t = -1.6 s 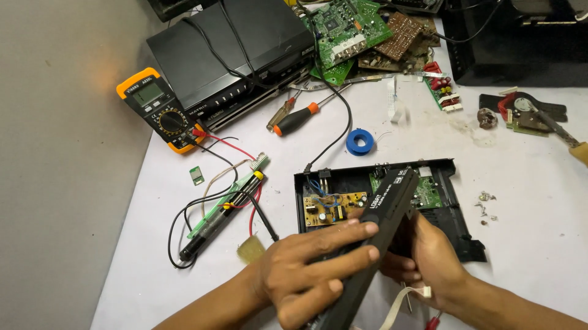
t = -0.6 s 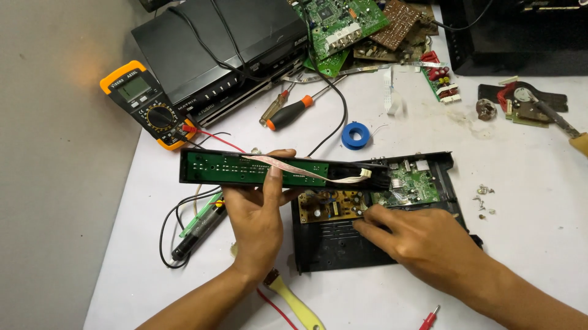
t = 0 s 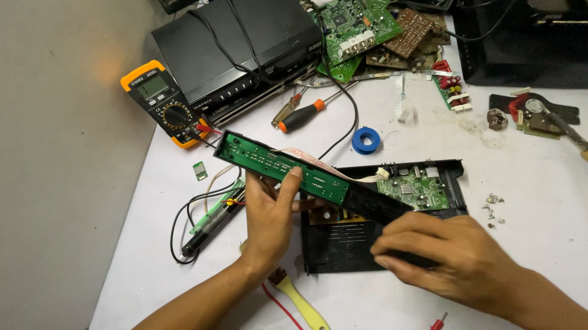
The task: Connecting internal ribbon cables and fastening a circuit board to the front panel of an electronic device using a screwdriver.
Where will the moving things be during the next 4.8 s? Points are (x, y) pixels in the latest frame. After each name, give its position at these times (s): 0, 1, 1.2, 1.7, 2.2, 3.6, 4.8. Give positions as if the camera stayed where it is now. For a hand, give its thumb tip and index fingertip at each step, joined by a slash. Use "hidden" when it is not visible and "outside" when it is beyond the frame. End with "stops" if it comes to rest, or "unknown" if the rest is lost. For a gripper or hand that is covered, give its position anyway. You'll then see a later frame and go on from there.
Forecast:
black front panel with green circuit board and ribbon cable: (314, 182) (349, 224) (348, 223) (347, 220) (346, 218) (336, 207) (337, 207)
black-handled screwdriver: (409, 258) (414, 230) (415, 235) (416, 235) (415, 240) (419, 216) (405, 227)
left hand: (295, 168)/(281, 160) (339, 195)/(329, 181) (340, 198)/(329, 185) (342, 198)/(329, 186) (341, 198)/(328, 186) (324, 184)/(308, 176) (326, 186)/(310, 176)
right hand: (380, 262)/(377, 248) (380, 243)/(370, 234) (381, 247)/(374, 235) (381, 246)/(371, 234) (380, 242)/(374, 230) (417, 231)/(428, 200) (392, 242)/(399, 216)

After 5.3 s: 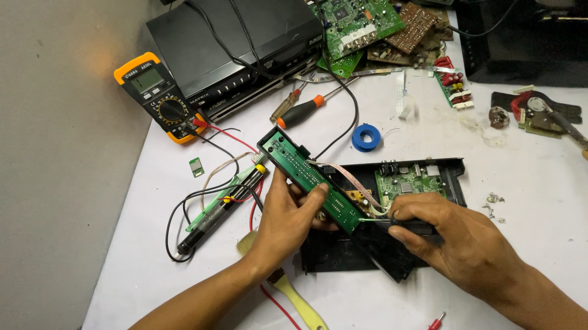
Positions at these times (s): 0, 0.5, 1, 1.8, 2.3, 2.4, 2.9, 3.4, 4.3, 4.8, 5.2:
black front panel with green circuit board and ribbon cable: (336, 205) (336, 204) (336, 206) (336, 214) (335, 216) (335, 215) (331, 212) (335, 210) (313, 197) (327, 176) (352, 156)
black-handled screwdriver: (406, 225) (405, 226) (403, 222) (400, 227) (402, 231) (401, 225) (396, 229) (389, 229) (362, 228) (387, 202) (410, 181)
left hand: (326, 185)/(311, 172) (327, 185)/(311, 174) (327, 185)/(312, 173) (328, 190)/(313, 175) (328, 192)/(315, 175) (328, 192)/(315, 177) (322, 187)/(306, 175) (333, 186)/(309, 168) (309, 187)/(306, 152) (324, 163)/(321, 130) (353, 134)/(348, 104)
right hand: (396, 236)/(405, 214) (384, 240)/(412, 215) (388, 231)/(436, 231) (394, 245)/(395, 220) (392, 245)/(390, 220) (388, 240)/(393, 215) (382, 239)/(394, 223) (400, 225)/(382, 226) (355, 240)/(356, 211) (380, 202)/(380, 193) (397, 185)/(403, 175)

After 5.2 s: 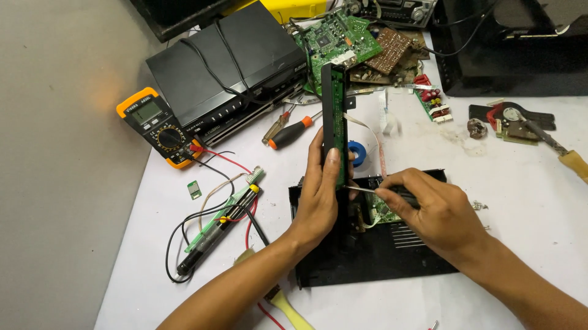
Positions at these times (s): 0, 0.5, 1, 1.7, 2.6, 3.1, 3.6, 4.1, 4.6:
black front panel with green circuit board and ribbon cable: (336, 172) (338, 172) (341, 173) (338, 172) (342, 173) (341, 173) (342, 174) (345, 174) (349, 176)
left hand: (334, 152)/(330, 124) (334, 156)/(327, 127) (339, 159)/(334, 128) (336, 158)/(333, 129) (342, 161)/(333, 129) (339, 160)/(332, 134) (340, 162)/(334, 134) (344, 160)/(337, 131) (347, 163)/(343, 132)
right hand: (379, 198)/(384, 187) (378, 201)/(386, 185) (382, 194)/(384, 186) (377, 205)/(384, 187) (375, 201)/(385, 191) (377, 198)/(380, 187) (372, 200)/(376, 190) (374, 200)/(378, 192) (382, 189)/(373, 203)

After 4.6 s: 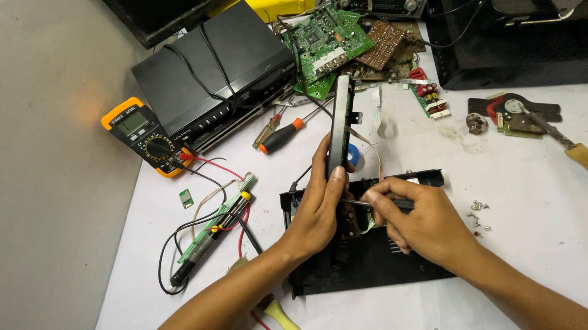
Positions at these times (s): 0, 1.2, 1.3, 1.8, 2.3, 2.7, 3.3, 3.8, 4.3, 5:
black front panel with green circuit board and ribbon cable: (338, 182) (345, 184) (346, 184) (336, 186) (338, 193) (340, 196) (341, 198) (345, 202) (348, 203) (351, 207)
black-handled screwdriver: (386, 204) (381, 213) (382, 212) (493, 170) (506, 214) (502, 218) (505, 218) (484, 189) (400, 128) (403, 129)
left hand: (334, 169)/(331, 136) (348, 175)/(344, 136) (349, 174)/(345, 136) (330, 163)/(338, 149) (343, 168)/(341, 164) (348, 172)/(348, 159) (331, 161)/(351, 149) (351, 175)/(356, 155) (360, 176)/(363, 156) (366, 181)/(369, 161)
right hand: (374, 193)/(365, 208) (362, 215)/(362, 209) (361, 216)/(362, 206) (463, 174)/(472, 171) (488, 220)/(482, 213) (480, 223)/(474, 217) (483, 224)/(480, 212) (449, 193)/(449, 182) (373, 134)/(377, 117) (375, 142)/(375, 125)

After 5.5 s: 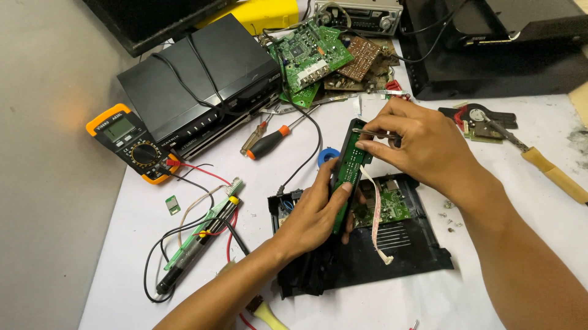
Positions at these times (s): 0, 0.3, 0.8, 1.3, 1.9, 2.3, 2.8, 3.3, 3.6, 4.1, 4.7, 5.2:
black-handled screwdriver: (385, 136) (385, 138) (385, 139) (382, 139) (385, 140) (384, 140) (397, 134) (391, 135) (390, 136) (389, 136) (391, 135) (393, 128)
left hand: (351, 184)/(354, 165) (350, 185)/(352, 164) (351, 185)/(351, 160) (350, 186)/(350, 163) (350, 185)/(350, 162) (348, 184)/(347, 155) (336, 173)/(330, 134) (339, 175)/(330, 134) (340, 176)/(333, 133) (342, 177)/(332, 134) (340, 177)/(326, 135) (341, 178)/(332, 138)
right hand: (360, 145)/(366, 135) (362, 142)/(365, 130) (359, 144)/(366, 131) (356, 145)/(367, 135) (361, 146)/(363, 135) (360, 141)/(366, 135) (390, 139)/(378, 121) (379, 136)/(379, 126) (378, 137)/(376, 128) (380, 143)/(376, 127) (379, 125)/(382, 125) (383, 118)/(393, 119)

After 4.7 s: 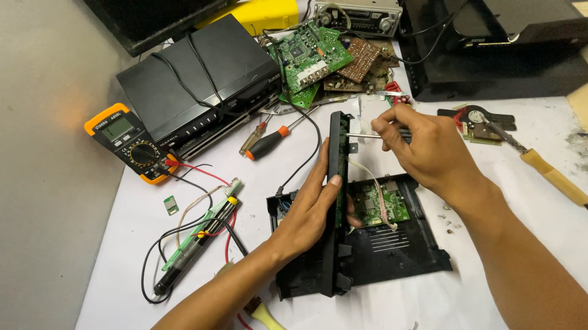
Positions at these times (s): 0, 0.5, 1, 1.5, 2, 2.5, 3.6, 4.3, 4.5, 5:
right hand: (377, 126)/(381, 126) (381, 119)/(391, 120) (371, 136)/(386, 121) (372, 140)/(384, 115) (373, 138)/(380, 115) (375, 135)/(385, 116) (375, 132)/(375, 125) (372, 151)/(374, 138) (368, 131)/(382, 151) (373, 148)/(378, 120)

